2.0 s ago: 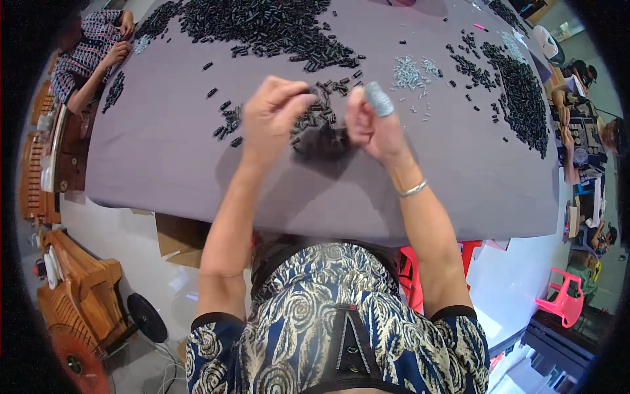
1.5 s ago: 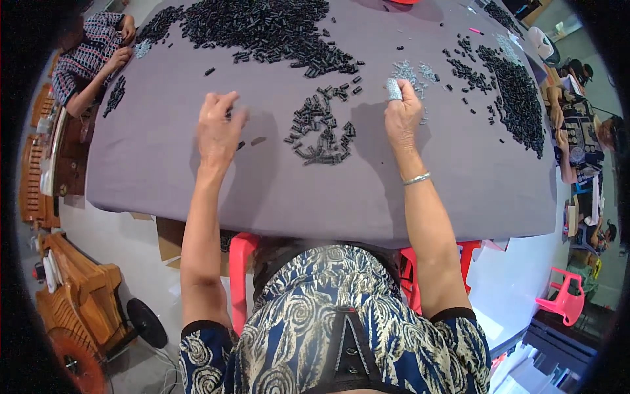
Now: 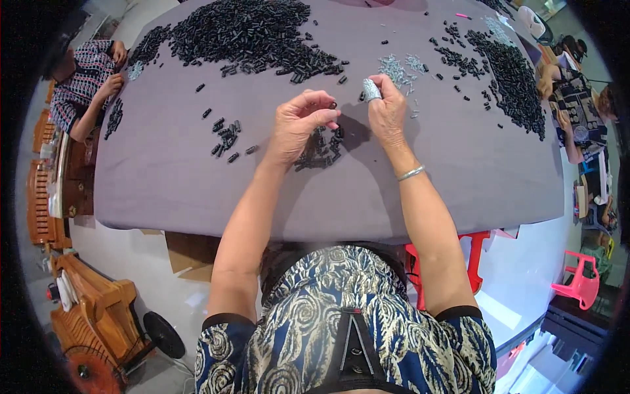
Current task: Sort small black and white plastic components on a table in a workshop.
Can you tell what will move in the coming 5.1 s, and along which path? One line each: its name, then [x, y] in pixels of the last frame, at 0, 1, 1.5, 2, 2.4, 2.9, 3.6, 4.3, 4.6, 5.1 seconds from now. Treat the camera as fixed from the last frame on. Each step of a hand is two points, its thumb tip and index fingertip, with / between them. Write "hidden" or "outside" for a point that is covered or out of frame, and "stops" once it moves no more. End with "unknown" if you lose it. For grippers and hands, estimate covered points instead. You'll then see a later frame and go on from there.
small black plastic tube: [333, 104] [343, 110] [345, 108] hidden hidden hidden hidden [335, 99] [339, 102] [341, 106]
left hand: [331, 110]/[331, 99] [340, 116]/[344, 110] [342, 114]/[344, 106] [344, 119]/[349, 110] [326, 102]/[329, 94] [286, 83]/[284, 76] [300, 87]/[298, 81] [333, 105]/[334, 99] [334, 107]/[336, 101] [338, 111]/[340, 103]
right hand: [369, 86]/[371, 83] [391, 123]/[398, 122] [358, 103]/[356, 104] [351, 104]/[348, 106] [332, 123]/[329, 99] [389, 97]/[388, 94] [342, 96]/[331, 90] [351, 92]/[349, 89] [350, 94]/[349, 91] [348, 100]/[347, 98]

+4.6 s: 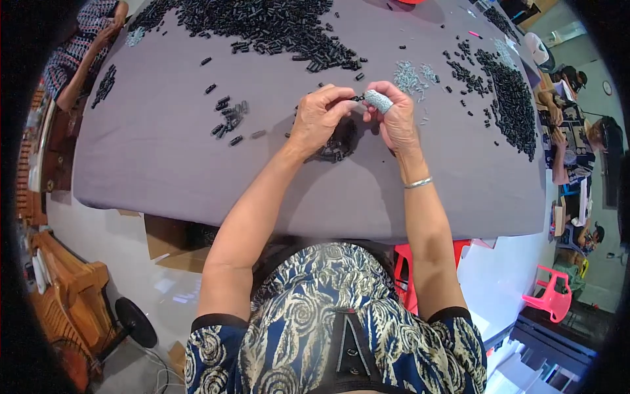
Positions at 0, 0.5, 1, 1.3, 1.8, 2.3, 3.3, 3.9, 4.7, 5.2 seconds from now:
left hand: [351, 102]/[353, 97] [353, 107]/[355, 99] [353, 101]/[357, 96] [357, 104]/[361, 95] [364, 113]/[367, 102] [309, 95]/[310, 88] [350, 105]/[351, 95] [347, 102]/[350, 95] [353, 105]/[355, 98] [357, 107]/[356, 98]
right hand: [369, 92]/[368, 89] [366, 97]/[366, 96] [370, 90]/[364, 89] [383, 85]/[361, 106] [375, 94]/[359, 111] [406, 88]/[402, 91] [359, 101]/[356, 98] [409, 105]/[405, 95] [377, 103]/[370, 95] [370, 104]/[365, 98]

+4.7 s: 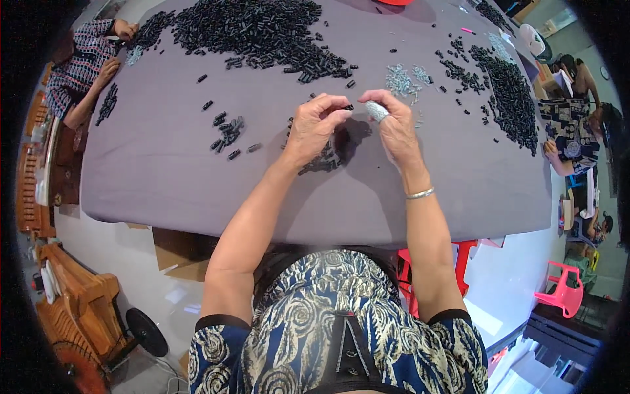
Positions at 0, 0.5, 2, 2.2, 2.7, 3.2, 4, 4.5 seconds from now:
small black plastic tube: [348, 106] [351, 108] hidden hidden [314, 88] [334, 95] [342, 102] [346, 106]
left hand: [346, 113]/[348, 106] [350, 114]/[349, 106] [305, 84]/[299, 77] [305, 85]/[300, 78] [314, 91]/[309, 83] [334, 101]/[331, 94] unknown
right hand: [370, 109]/[363, 102] [362, 110]/[357, 106] [361, 114]/[358, 111] [354, 116]/[351, 108] [332, 105]/[340, 100] [356, 97]/[354, 94] [360, 98]/[353, 93] [355, 104]/[350, 101]

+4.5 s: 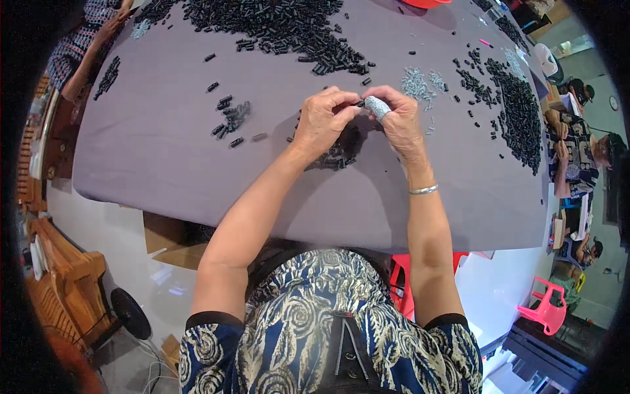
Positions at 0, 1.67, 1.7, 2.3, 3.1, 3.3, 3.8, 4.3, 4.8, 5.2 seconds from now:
small pile of black plastic caps: [337, 148] [337, 148] [337, 148] [337, 148] [337, 148] [337, 148] [353, 138] [361, 125] [362, 125] [365, 138]
small cluster of assembled black plastic parts: [232, 117] [232, 117] [232, 117] [246, 121] [210, 112] [206, 116] stops
left hand: [357, 110]/[356, 101] [329, 97]/[329, 88] [318, 97]/[319, 87] [273, 137]/[271, 113] [221, 108]/[216, 96] [283, 141]/[271, 100] [351, 164]/[328, 89] [367, 146]/[365, 99] [367, 143]/[377, 126] [360, 142]/[361, 129]
right hand: [369, 102]/[364, 99] [378, 95]/[379, 113] [379, 96]/[381, 112] [380, 87]/[383, 102] [402, 90]/[394, 89] [404, 88]/[393, 87] [405, 84]/[392, 94] [392, 95]/[392, 90] [393, 92]/[386, 96] [380, 97]/[378, 99]

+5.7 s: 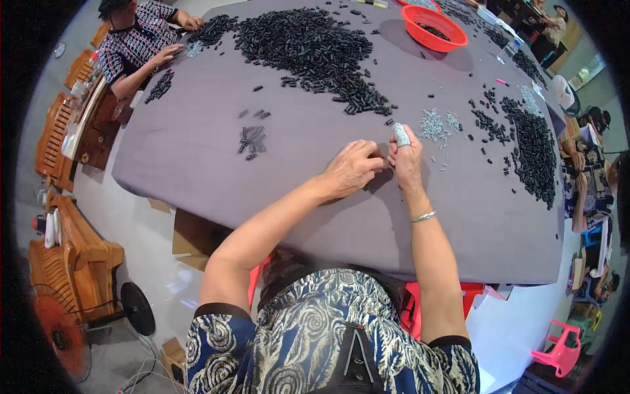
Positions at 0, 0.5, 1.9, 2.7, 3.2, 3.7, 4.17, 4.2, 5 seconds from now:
heap of black plastic tubes: hidden hidden hidden [381, 100] [368, 111] [372, 109] [375, 110] [373, 110] [371, 145]
left hand: [371, 171]/[379, 164] [377, 190]/[381, 169] [353, 142]/[354, 133] [322, 74]/[322, 70] [318, 72]/[323, 62] [347, 70]/[332, 57] [359, 69]/[359, 61] [364, 71]/[365, 63] [364, 139]/[374, 113]
right hand: [398, 132]/[392, 138] [353, 117]/[356, 110] [349, 99]/[344, 91] [349, 105]/[344, 94] [369, 82]/[366, 75] [366, 59]/[363, 50] [361, 69]/[360, 67] [365, 72]/[365, 70] [375, 135]/[375, 117]

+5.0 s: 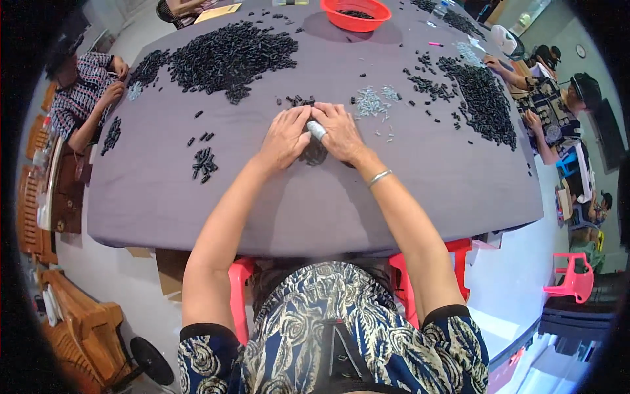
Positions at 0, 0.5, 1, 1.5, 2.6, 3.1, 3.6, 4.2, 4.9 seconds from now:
small black plastic tube: hidden hidden hidden hidden hidden [334, 155] [329, 147] [323, 138] [324, 142]
left hand: [306, 134]/[310, 107] [310, 160]/[309, 130] [291, 151]/[294, 133] [265, 142]/[272, 135] [334, 170]/[336, 162] [327, 161]/[333, 151] [327, 155]/[328, 145] [318, 147]/[319, 140] [321, 149]/[322, 140]
right hand: [316, 127]/[312, 111] [319, 149]/[313, 130] [361, 125]/[355, 115] [373, 120]/[368, 124] [342, 165]/[342, 164] [367, 142]/[365, 138] [393, 140]/[395, 136] [330, 136]/[331, 136] [329, 137]/[331, 135]

